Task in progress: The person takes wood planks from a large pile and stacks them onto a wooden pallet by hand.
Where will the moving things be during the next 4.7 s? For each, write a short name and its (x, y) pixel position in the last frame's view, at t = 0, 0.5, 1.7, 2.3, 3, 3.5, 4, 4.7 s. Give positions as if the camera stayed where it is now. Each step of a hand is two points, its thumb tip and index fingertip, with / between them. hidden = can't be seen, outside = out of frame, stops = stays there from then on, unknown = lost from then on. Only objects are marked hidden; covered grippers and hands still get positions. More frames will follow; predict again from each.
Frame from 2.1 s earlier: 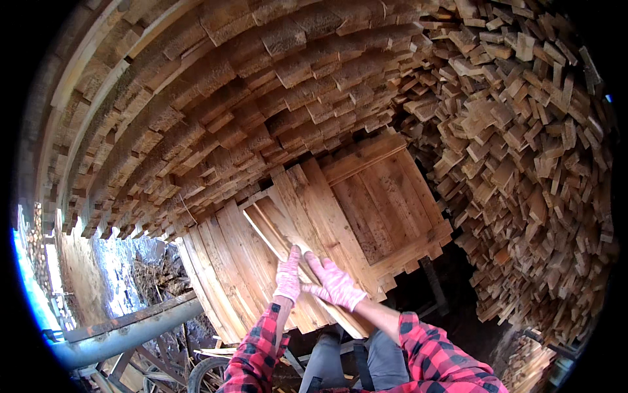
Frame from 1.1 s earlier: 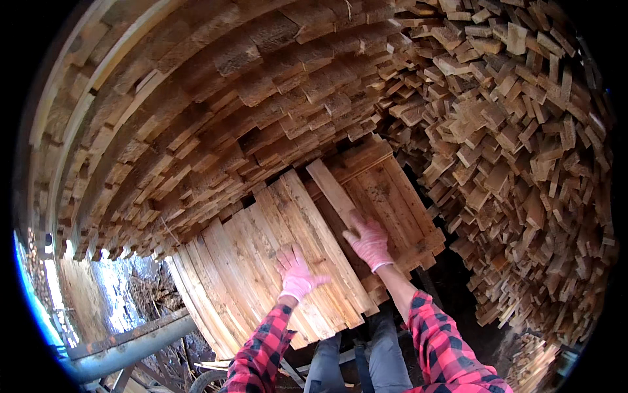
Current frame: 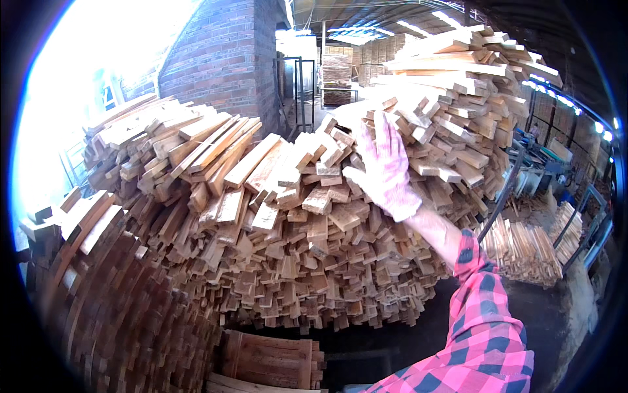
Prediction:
bunch of wood planks: (299, 160) (299, 160) (302, 151) (275, 214) (267, 222) (256, 248) outside outside
left hand: outside (321, 214)/(284, 179) (261, 164)/(271, 160) (255, 285)/(251, 254) (263, 179)/(265, 186) (268, 334)/(241, 311) outside outside
right hand: (346, 173)/(354, 122) (344, 165)/(325, 121) (287, 163)/(283, 150) (290, 209)/(273, 212) (274, 218)/(263, 216) (273, 305)/(263, 292) outside outside/(276, 378)

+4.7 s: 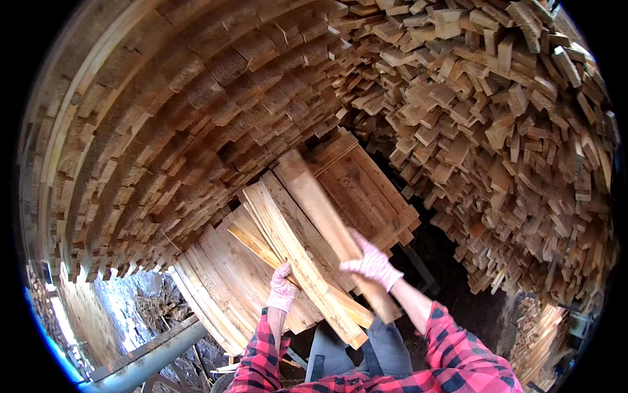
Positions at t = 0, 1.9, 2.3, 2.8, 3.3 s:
bunch of wood planks: (306, 255) (308, 258) (324, 193) hidden hidden
left hand: (287, 265)/(295, 254) (286, 227)/(305, 233) (329, 227)/(306, 210) (323, 246)/(297, 212) (592, 151)/(579, 92)
right hand: (340, 264)/(352, 228) (346, 221)/(350, 198) (344, 227)/(347, 203) (353, 216)/(360, 188) unknown

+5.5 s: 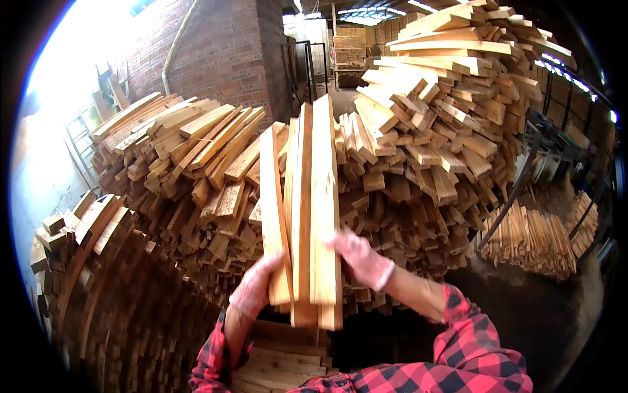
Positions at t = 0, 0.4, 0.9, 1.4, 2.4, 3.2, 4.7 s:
bunch of wood planks: (302, 216) (275, 255) (259, 383) outside outside (277, 379) (280, 366)
left hand: (280, 252)/(291, 248) (285, 341)/(260, 310) outside outside outside (270, 385)/(275, 381) (265, 368)/(279, 367)
right hand: (329, 247)/(324, 221) (295, 321)/(290, 293) outside/(263, 381) outside/(269, 376) (281, 344)/(272, 339) (282, 380)/(277, 362) (288, 364)/(277, 349)

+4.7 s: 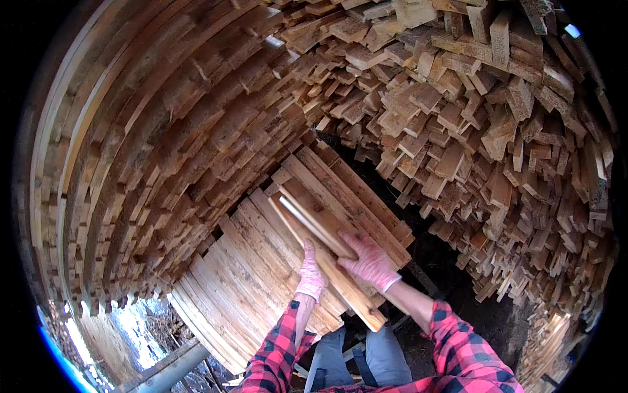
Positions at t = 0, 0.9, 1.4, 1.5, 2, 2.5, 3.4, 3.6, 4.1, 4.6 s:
thin wood plank: hidden (343, 273) (389, 289) (387, 292) (363, 313) (333, 331) (313, 364) (399, 307) (400, 228) (304, 243)
left hand: (305, 241)/(320, 242) (345, 246)/(342, 254) (369, 370)/(363, 355) (363, 373)/(358, 360) (338, 387)/(335, 377) outside/(323, 386) outside/(364, 354) (423, 378)/(417, 309) (432, 325)/(416, 268) (361, 314)/(347, 263)
right hand: (340, 263)/(343, 231) (336, 292)/(340, 267) (376, 300)/(376, 292) (374, 304)/(374, 295) (345, 321)/(347, 315) (316, 335)/(316, 332) outside/(375, 375) unknown

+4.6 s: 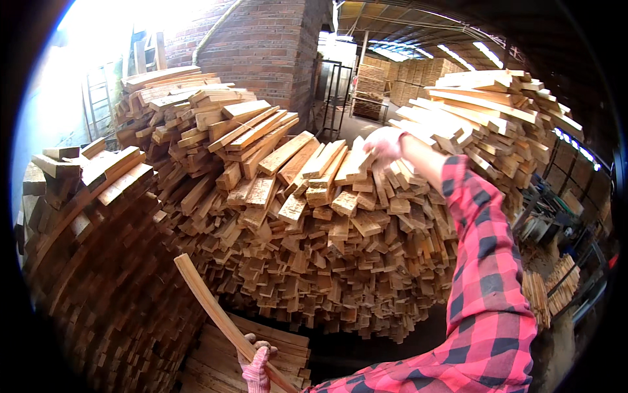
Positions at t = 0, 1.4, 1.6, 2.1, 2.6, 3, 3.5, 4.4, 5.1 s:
bunch of wood planks: (360, 160) (326, 290) (267, 282) (226, 304) (240, 292) (222, 334) (193, 367) (194, 387) (206, 375)
wood plank: hidden (361, 173) (361, 173) (326, 162) (356, 256) (226, 369) (187, 369) hidden hidden
left hand: (264, 347)/(251, 336) (333, 322)/(356, 293) (287, 324)/(292, 284) (278, 353)/(265, 335) (270, 340)/(271, 310) (256, 381)/(255, 359) outside/(229, 385) outside outside
right hand: (363, 150)/(360, 148) (361, 374)/(354, 335) (335, 282)/(339, 242) (314, 157)/(312, 164) (360, 321)/(361, 272) outside/(307, 367) outside/(220, 375) (230, 353)/(212, 341) (224, 342)/(209, 341)

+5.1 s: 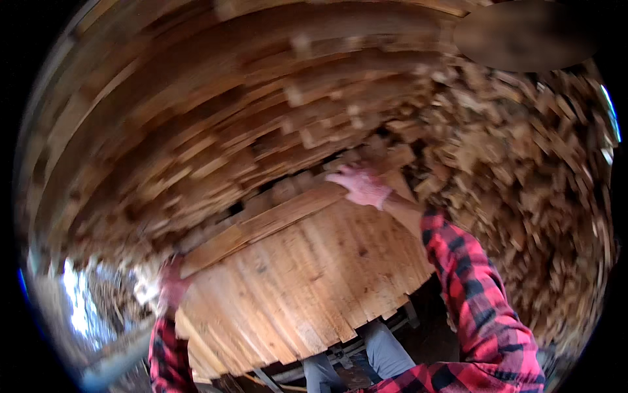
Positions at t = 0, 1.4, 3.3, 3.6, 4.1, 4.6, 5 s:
bunch of wood planks: (280, 214) (518, 275) stops
bunch of wood planks: hidden (614, 177) hidden hidden (578, 308) (437, 283) (340, 289)
left hand: (195, 275)/(179, 255) (474, 303)/(453, 284) unknown
right hand: (349, 192)/(328, 175) (609, 182)/(611, 186) unknown

